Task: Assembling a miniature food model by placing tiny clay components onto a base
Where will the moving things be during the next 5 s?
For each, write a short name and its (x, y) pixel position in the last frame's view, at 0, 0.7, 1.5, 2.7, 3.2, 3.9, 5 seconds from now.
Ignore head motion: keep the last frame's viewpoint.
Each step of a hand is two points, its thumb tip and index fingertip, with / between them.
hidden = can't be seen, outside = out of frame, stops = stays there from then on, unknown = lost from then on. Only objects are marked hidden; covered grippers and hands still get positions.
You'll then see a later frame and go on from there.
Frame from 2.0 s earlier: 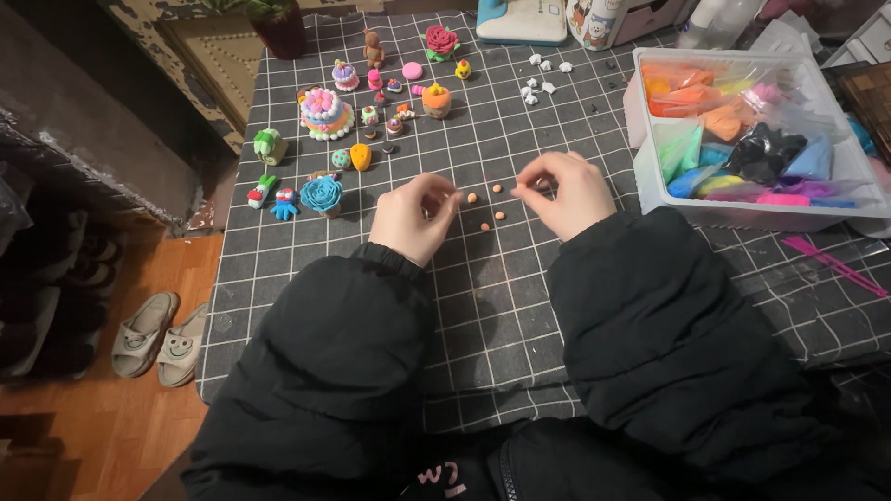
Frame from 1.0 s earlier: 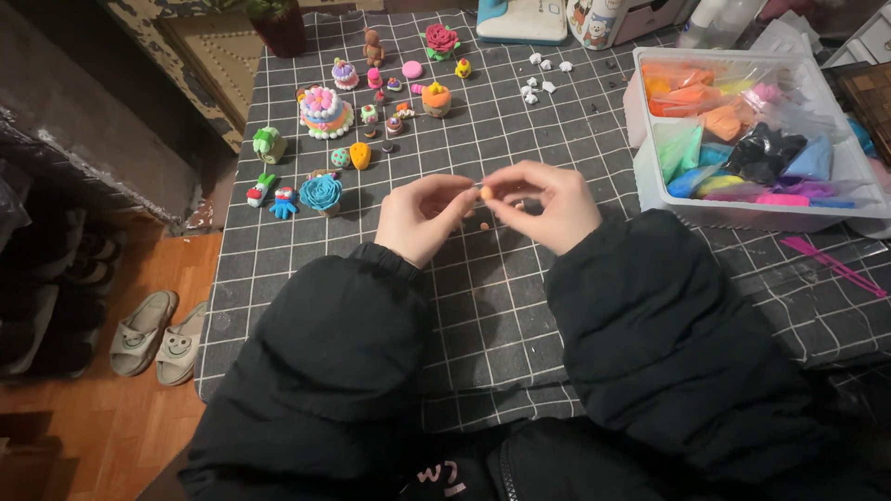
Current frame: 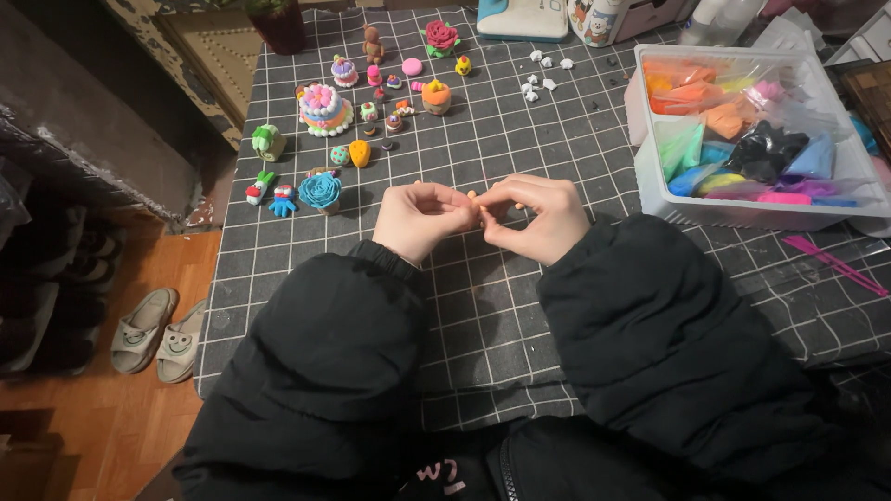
peach clay piece: (479, 205) (497, 181) (508, 188) hidden hidden hidden (505, 171)
left hand: (480, 214)/(478, 205) (475, 188)/(468, 184) (478, 196)/(470, 195) (451, 175)/(462, 177) (459, 180)/(465, 173) (465, 177)/(469, 188) (460, 175)/(464, 168)
right hand: (482, 211)/(478, 211) (499, 182)/(494, 176) (493, 185)/(501, 178) (509, 165)/(499, 171) (509, 165)/(500, 166) (501, 174)/(501, 178) (502, 171)/(489, 158)

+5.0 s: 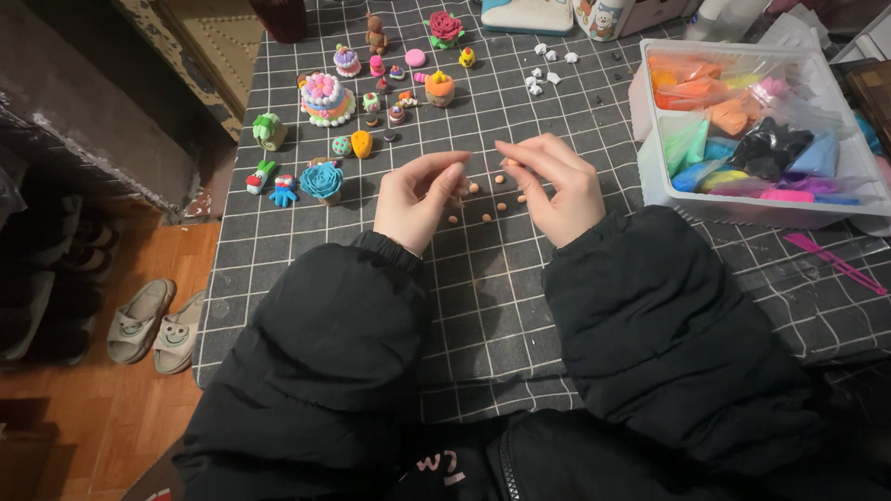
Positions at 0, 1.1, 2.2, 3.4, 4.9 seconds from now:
peach clay piece: (510, 163) hidden (519, 158) (514, 178) (508, 183)
left hand: (464, 167)/(468, 160) (474, 176)/(471, 178) (454, 160)/(456, 144) (465, 165)/(463, 145) (465, 163)/(469, 162)
right hand: (507, 163)/(494, 150) (497, 175)/(499, 178) (520, 149)/(506, 133) (507, 164)/(500, 162) (500, 166)/(493, 171)

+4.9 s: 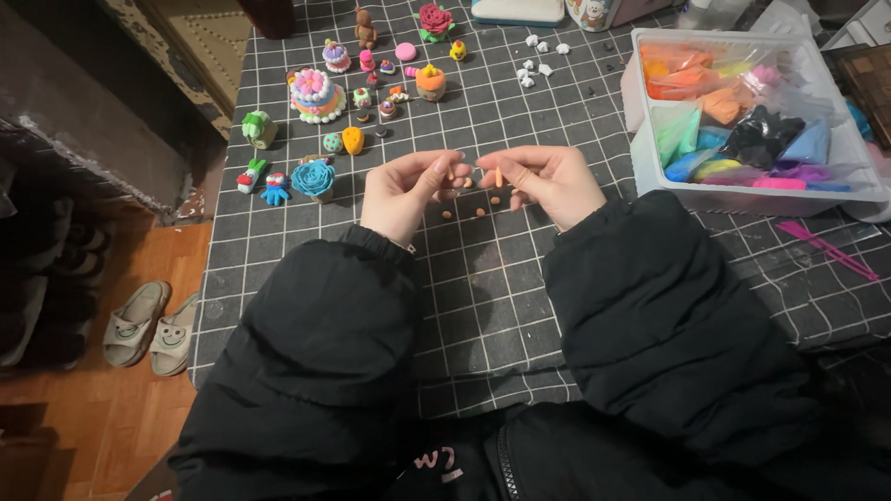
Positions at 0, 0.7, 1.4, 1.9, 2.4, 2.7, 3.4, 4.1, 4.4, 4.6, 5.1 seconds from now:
peach clay piece: (498, 177) (492, 172) (498, 180) (503, 180) (507, 159) (506, 159) (502, 153) (483, 165) (476, 168) stops
peach clay piece: hidden hidden hidden hidden (449, 163) (449, 154) (448, 154) (466, 162) (469, 168) stops
left hand: (456, 157)/(459, 156) (462, 164)/(460, 161) (459, 155)/(459, 153) (458, 155)/(458, 157) (471, 172)/(449, 158) (458, 159)/(456, 156) (459, 162)/(451, 159) (470, 171)/(464, 164) (480, 184)/(472, 168) (481, 188)/(475, 169) (480, 179)/(470, 173)
right hand: (491, 160)/(484, 165) (494, 160)/(495, 162) (491, 163)/(482, 168) (496, 157)/(485, 163) (489, 174)/(494, 155) (486, 176)/(487, 153) (491, 167)/(495, 150) (479, 176)/(483, 161) (473, 184)/(478, 165) (473, 185)/(478, 169) (472, 190)/(473, 173)

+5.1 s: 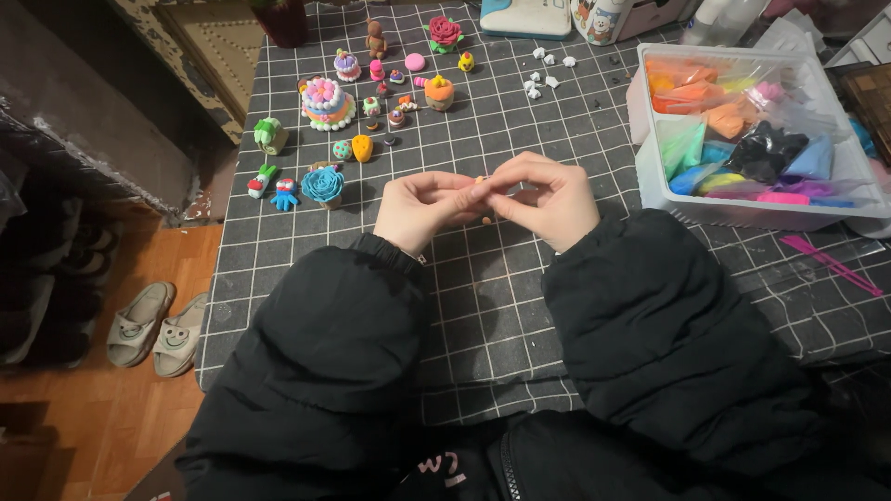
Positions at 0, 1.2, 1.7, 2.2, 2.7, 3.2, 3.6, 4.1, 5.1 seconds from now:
peach clay piece: (482, 181) (464, 176) stops
peach clay piece: (477, 180) (462, 176) stops
left hand: (488, 188)/(479, 183) (479, 181)/(469, 170) (474, 174)/(467, 168) (473, 176)/(467, 169) (473, 179)/(468, 172) (474, 180)/(468, 172) stops
right hand: (480, 199)/(482, 183) (508, 180)/(504, 172) (501, 180)/(496, 161) (506, 170)/(500, 179) (496, 183)/(500, 185) (498, 183)/(498, 185) (495, 192)/(499, 187) (495, 184)/(494, 179) (499, 180)/(496, 177)

